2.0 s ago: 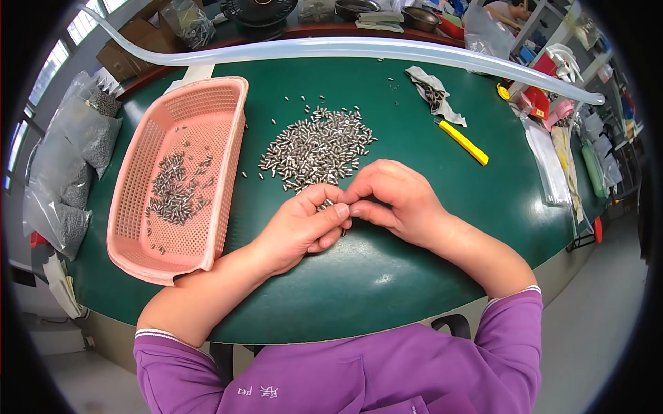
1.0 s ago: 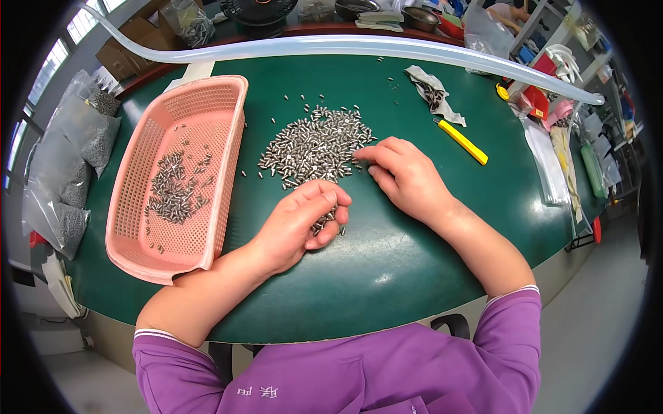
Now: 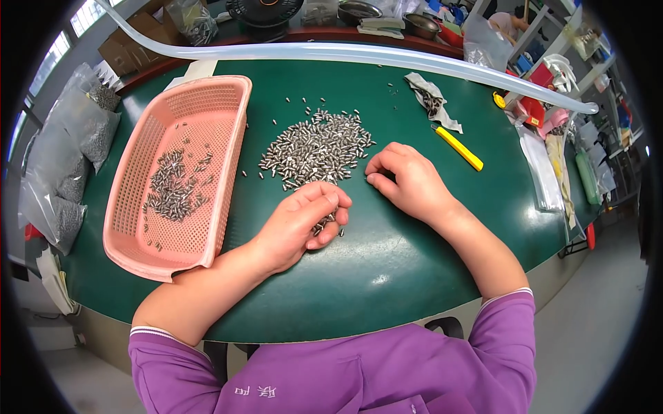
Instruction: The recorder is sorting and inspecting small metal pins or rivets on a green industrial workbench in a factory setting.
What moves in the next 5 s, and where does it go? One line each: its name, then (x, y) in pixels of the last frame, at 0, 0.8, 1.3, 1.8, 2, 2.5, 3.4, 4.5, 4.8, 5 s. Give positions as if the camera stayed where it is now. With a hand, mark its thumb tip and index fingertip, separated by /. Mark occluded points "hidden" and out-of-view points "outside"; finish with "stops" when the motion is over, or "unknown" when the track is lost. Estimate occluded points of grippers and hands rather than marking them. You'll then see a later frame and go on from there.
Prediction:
right hand: (377, 178)/(377, 173) (390, 181)/(370, 175) (372, 177)/(366, 167) (380, 173)/(380, 167) (372, 177)/(378, 171) (358, 193)/(361, 187) (358, 190)/(357, 181) (368, 184)/(368, 177) (362, 185)/(361, 180) (354, 199)/(352, 198)

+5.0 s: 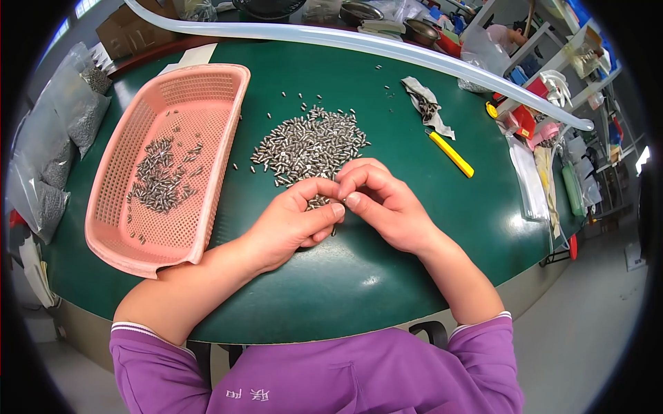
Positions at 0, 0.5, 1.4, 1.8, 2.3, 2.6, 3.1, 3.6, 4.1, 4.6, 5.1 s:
handful of small metal pins: (317, 204) (314, 220) (312, 218) (317, 200) (313, 217) (313, 210) (315, 199) (319, 209) (328, 199) (322, 198) (314, 183)
small silver metal pin: hidden hidden (341, 178) (335, 197) hidden hidden hidden hidden hidden hidden hidden
left hand: (339, 204)/(343, 196) (331, 195)/(342, 196) (325, 190)/(336, 193) (338, 200)/(340, 196) (324, 188)/(337, 195) unknown
right hand: (349, 198)/(347, 197) (351, 194)/(340, 175) (356, 188)/(355, 181) (348, 194)/(345, 190) (355, 186)/(350, 175) (359, 185)/(360, 178) (345, 201)/(340, 189) (350, 234)/(341, 227) (253, 317)/(216, 308) (277, 302)/(245, 288) (259, 310)/(220, 293)

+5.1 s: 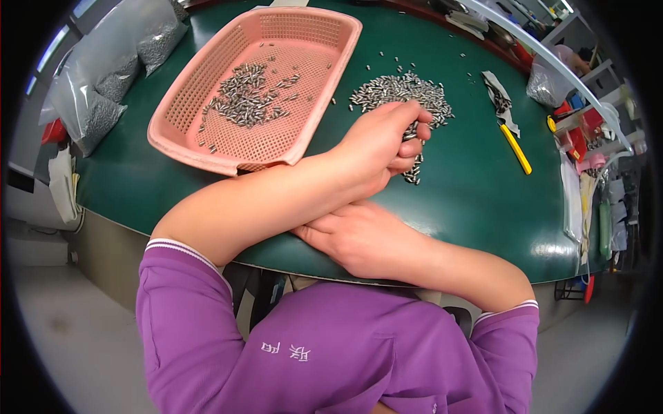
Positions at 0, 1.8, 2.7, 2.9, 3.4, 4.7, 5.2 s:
handful of small metal pins: (411, 130) (402, 161) (401, 160) (401, 170) (398, 158) (403, 150) (402, 172)
left hand: (418, 112)/(424, 118) (414, 140)/(422, 152) (422, 149)/(422, 153) (419, 145)/(421, 154) (407, 130)/(417, 149) (424, 152)/(420, 156) (422, 151)/(425, 161)
right hand: (326, 243)/(291, 217) (423, 167)/(428, 158) (433, 160)/(436, 150) (433, 162)/(432, 148) (434, 166)/(433, 159) (435, 168)/(439, 160) (427, 172)/(429, 162)

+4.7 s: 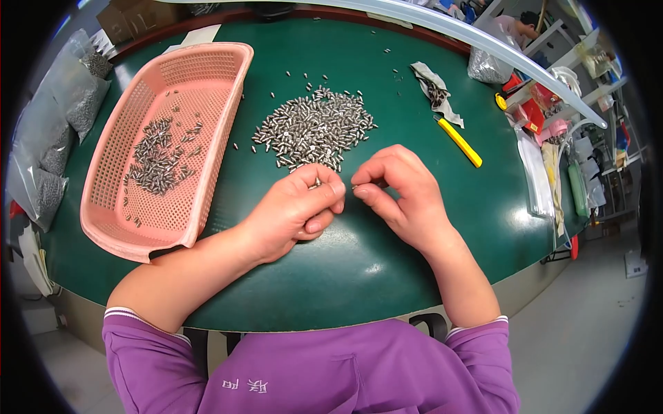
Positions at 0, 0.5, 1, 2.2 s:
handful of small metal pins: (315, 186) (318, 212) stops
left hand: (338, 184)/(336, 188) (336, 183)/(342, 193) (325, 175)/(339, 187) (332, 181)/(345, 187)
right hand: (357, 197)/(361, 187) (351, 200)/(351, 190) (346, 210)/(349, 199) (347, 207)/(348, 196)

